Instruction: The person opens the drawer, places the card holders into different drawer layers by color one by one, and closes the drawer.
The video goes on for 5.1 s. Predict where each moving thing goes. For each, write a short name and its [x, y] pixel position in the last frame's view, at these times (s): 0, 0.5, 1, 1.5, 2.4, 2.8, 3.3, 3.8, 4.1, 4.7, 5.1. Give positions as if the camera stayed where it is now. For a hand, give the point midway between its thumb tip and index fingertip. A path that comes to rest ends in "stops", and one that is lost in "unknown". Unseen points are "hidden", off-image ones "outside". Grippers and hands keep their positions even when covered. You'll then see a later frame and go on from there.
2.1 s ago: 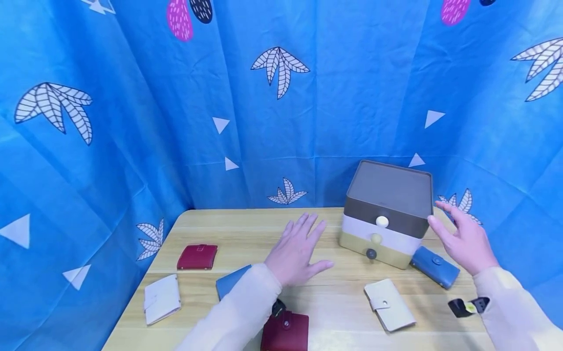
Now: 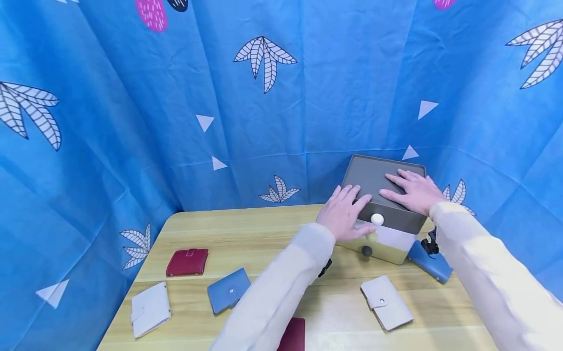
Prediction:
three-tier drawer cabinet: [382, 208] [378, 209] [361, 210] [341, 211] [319, 212] [315, 212] stops
dark gray drawer with white knob: [380, 214] [378, 214] [360, 216] [341, 217] [319, 218] [314, 219] stops
left hand: [371, 212] [367, 214] [349, 216] [329, 217] [307, 219] [303, 219] [300, 220] [301, 218] [295, 204] [294, 198] unknown

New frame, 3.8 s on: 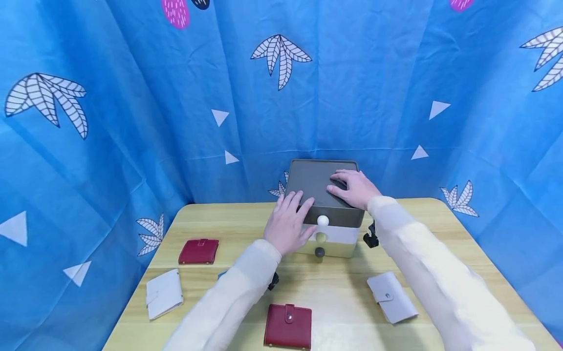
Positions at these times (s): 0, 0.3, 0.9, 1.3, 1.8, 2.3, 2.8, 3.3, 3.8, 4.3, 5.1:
left hand: [311, 213] [306, 198] [305, 193] unknown
right hand: [326, 182] [338, 180] [341, 189] [338, 191] [337, 189] [335, 187] [332, 182] unknown

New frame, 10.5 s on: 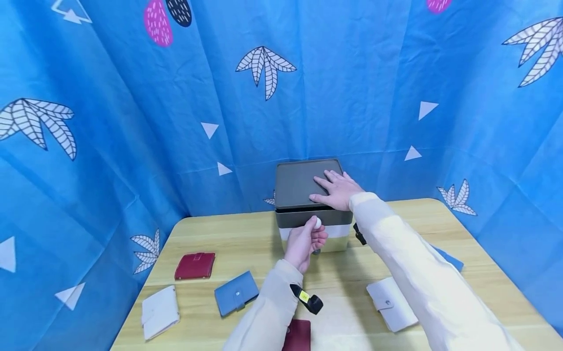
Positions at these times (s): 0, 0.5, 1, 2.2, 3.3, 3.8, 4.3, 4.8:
dark gray drawer with white knob: [314, 214] [314, 217] [315, 221] [316, 229] stops
left hand: [318, 223] [318, 229] [319, 237] [320, 255] [321, 267] [320, 267] [313, 270] [301, 281]

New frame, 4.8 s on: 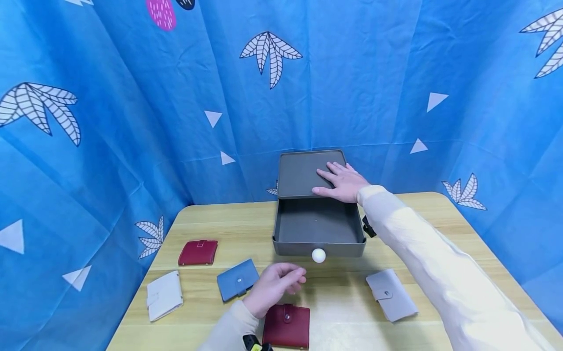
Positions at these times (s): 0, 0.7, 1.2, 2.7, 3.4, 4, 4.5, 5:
red card holder with snap strap: [287, 327] [287, 327] [287, 327] [285, 317] [281, 303] [283, 303] [284, 301] [275, 292]
left hand: [301, 273] [280, 297] [280, 318] [278, 320] [276, 298] [275, 304] [275, 301] [268, 294]

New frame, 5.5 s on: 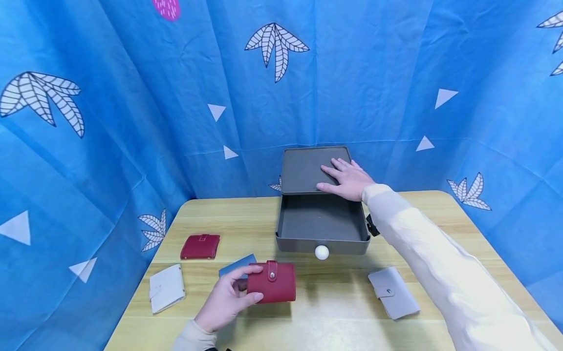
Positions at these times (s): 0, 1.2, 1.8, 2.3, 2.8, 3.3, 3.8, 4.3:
red card holder with snap strap: [272, 282] [272, 239] [296, 221] [308, 210] [309, 209] [316, 213] [329, 214] [334, 214]
left hand: [258, 282] [256, 242] [281, 221] [295, 210] [299, 206] [310, 206] [321, 207] [325, 208]

